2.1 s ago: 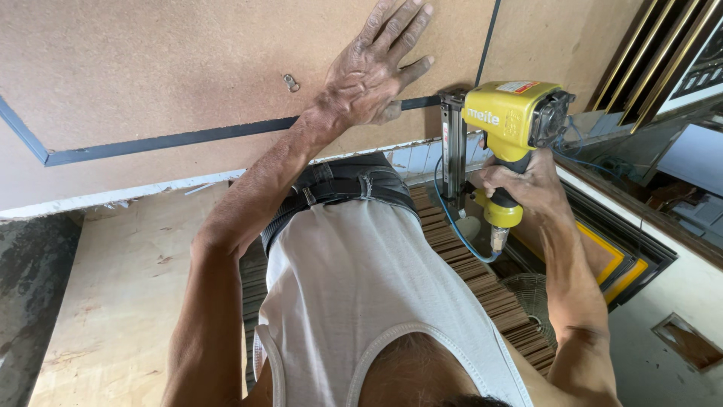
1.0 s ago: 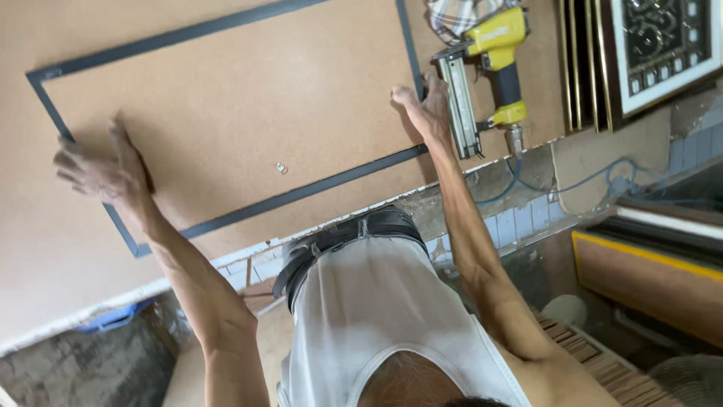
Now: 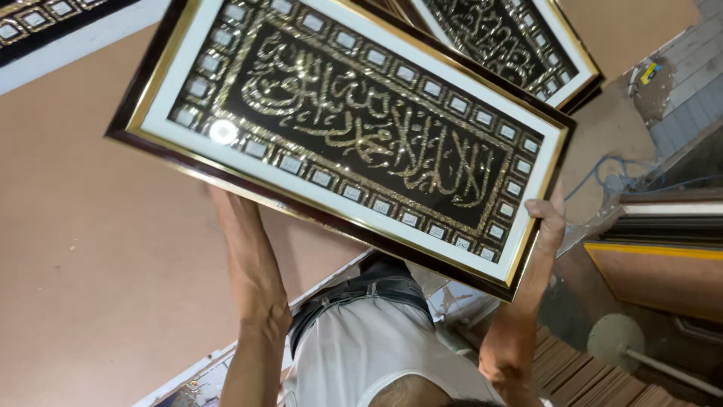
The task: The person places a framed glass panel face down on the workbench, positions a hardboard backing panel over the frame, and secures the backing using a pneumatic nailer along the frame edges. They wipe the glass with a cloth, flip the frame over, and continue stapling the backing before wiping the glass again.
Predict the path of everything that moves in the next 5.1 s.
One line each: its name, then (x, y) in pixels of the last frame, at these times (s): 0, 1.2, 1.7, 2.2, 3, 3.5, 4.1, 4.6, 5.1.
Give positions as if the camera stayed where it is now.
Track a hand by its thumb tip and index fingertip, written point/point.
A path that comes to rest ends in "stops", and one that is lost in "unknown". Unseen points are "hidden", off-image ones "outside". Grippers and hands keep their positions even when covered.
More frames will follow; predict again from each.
framed calligraphy picture with backing: (356, 130) (498, 29) (498, 10) outside hidden hidden (454, 4) stops
gold-edged frame with glass pane: hidden hidden hidden hidden hidden hidden outside (133, 291) (79, 293)
right hand: (529, 206)/(534, 163) (570, 130)/(570, 114) (575, 104)/(579, 87) (598, 105)/(622, 92) outside unknown

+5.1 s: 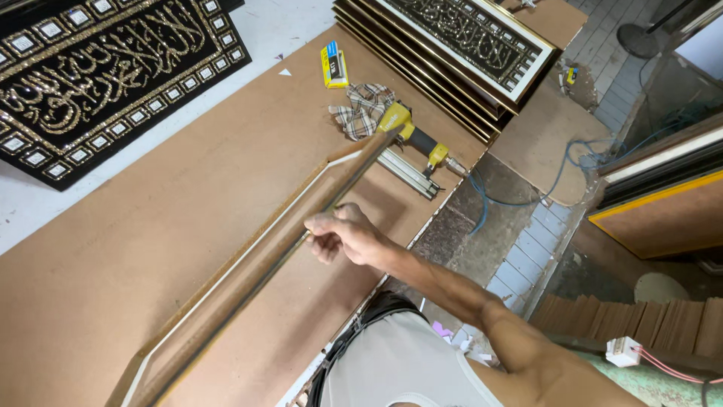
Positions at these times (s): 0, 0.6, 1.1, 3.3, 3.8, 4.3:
gold-edged frame with glass pane: (249, 283) (206, 228) (204, 225) hidden (261, 178) (218, 264)
left hand: (129, 329)/(98, 327) (137, 278)/(89, 283) (138, 282)/(87, 305) unknown
right hand: (316, 225)/(313, 234) (249, 208)/(242, 162) (261, 156)/(251, 95) unknown

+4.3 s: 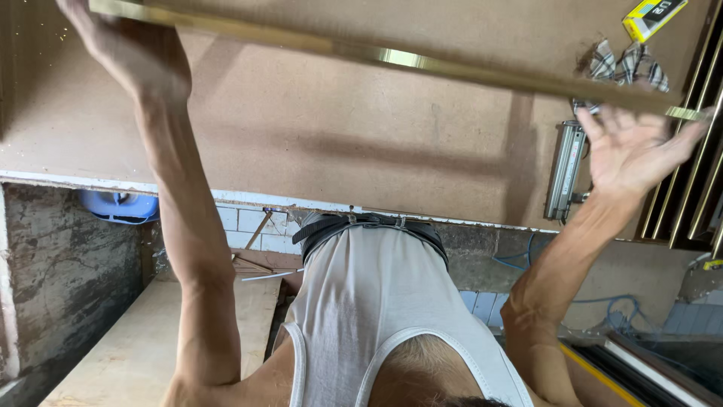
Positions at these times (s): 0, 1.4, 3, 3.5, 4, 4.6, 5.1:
gold-edged frame with glass pane: (390, 59) (376, 99) (383, 106) (378, 108) (373, 110) (368, 112) (364, 111)
plaid cloth: (621, 70) (621, 70) (481, 90) (289, 86) (396, 124) (336, 106) (475, 156)
left hand: (41, 17)/outside (410, 38)/(388, 28) (236, 49)/(230, 32) unknown
right hand: (710, 123)/(643, 79) (424, 195)/(421, 181) (450, 106)/(479, 69) (277, 105)/(283, 53) (370, 154)/(394, 102) (300, 124)/(341, 82) (451, 160)/(498, 153)

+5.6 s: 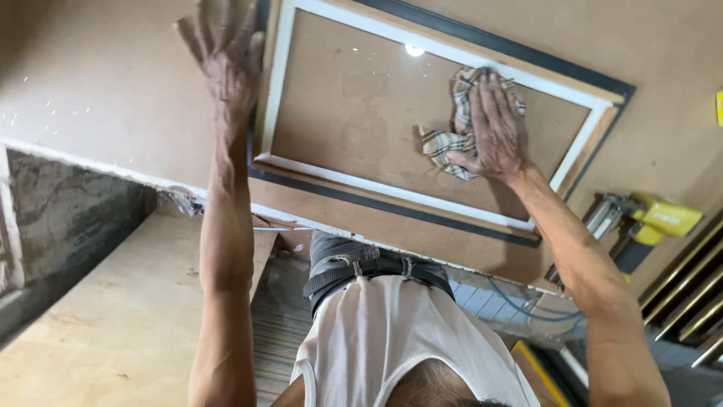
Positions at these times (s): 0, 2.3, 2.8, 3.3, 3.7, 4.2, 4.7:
hardboard backing panel with calligraphy face: hidden hidden outside outside outside (419, 59) (410, 126)
plaid cloth: (472, 122) (694, 121) stops
left hand: (260, 29)/(256, 6) (396, 85)/(396, 49) unknown

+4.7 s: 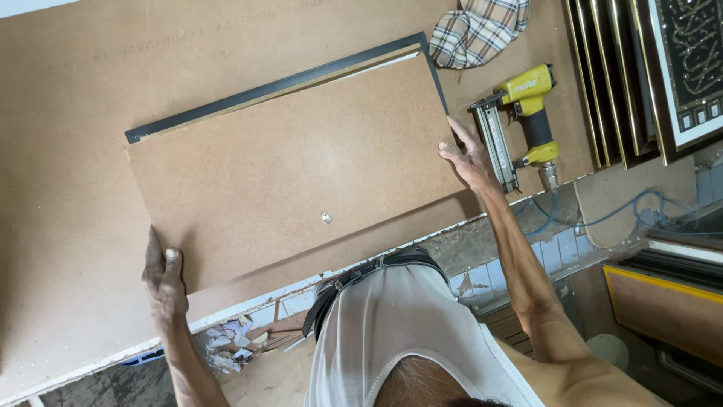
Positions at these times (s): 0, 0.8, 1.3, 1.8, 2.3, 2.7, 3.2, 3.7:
gold-edged frame with glass pane: (288, 84) (309, 241) (336, 231) (352, 224) (350, 228) (321, 162) (311, 157) (313, 156)
hardboard backing panel with calligraphy face: (299, 170) (302, 169) (312, 190) (330, 177) (315, 158) (313, 156) stops
left hand: (176, 249)/(152, 230) (206, 236)/(163, 220) (217, 238)/(166, 216) (226, 228)/(185, 214) (202, 185)/(165, 169) (188, 144)/(173, 135) (334, 217)/(298, 163) (360, 220)/(332, 169)
right hand: (439, 151)/(449, 120) (429, 141)/(439, 110) (434, 139)/(438, 125) (440, 136)/(450, 99) (433, 126)/(445, 88) (420, 88)/(425, 46) (339, 126)/(342, 62) (298, 132)/(308, 68)

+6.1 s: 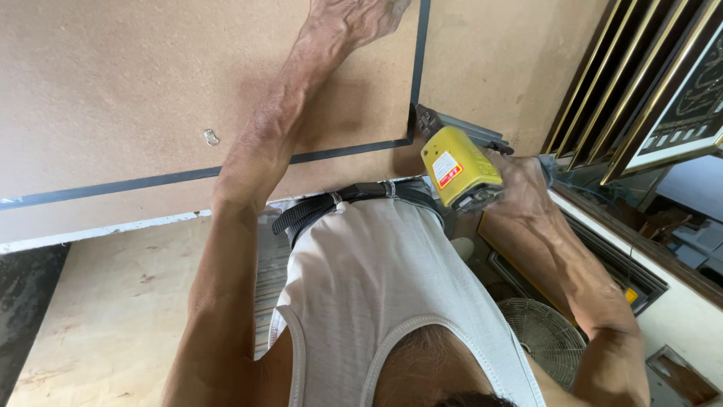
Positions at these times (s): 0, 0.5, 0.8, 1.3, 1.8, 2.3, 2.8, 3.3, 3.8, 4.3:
yellow pneumatic nailer: (463, 166) (455, 166) (466, 147) (492, 53) (494, 61) (496, 31) outside outside outside outside
gold-edged frame with glass pane: hidden hidden hidden (195, 70) (196, 66) (171, 27) (161, 34) (119, 28) (93, 32) (61, 44)
hardboard backing panel with calligraphy face: hidden hidden hidden (195, 70) (196, 66) (171, 27) (161, 34) (119, 28) (93, 32) (61, 44)
right hand: (473, 185)/(479, 149) (469, 185)/(469, 148) (472, 171)/(486, 136) (496, 83)/(504, 28) (500, 93)/(511, 58) (477, 68)/(472, 28) (456, 12)/outside (356, 35)/outside (294, 25)/outside (136, 26)/outside

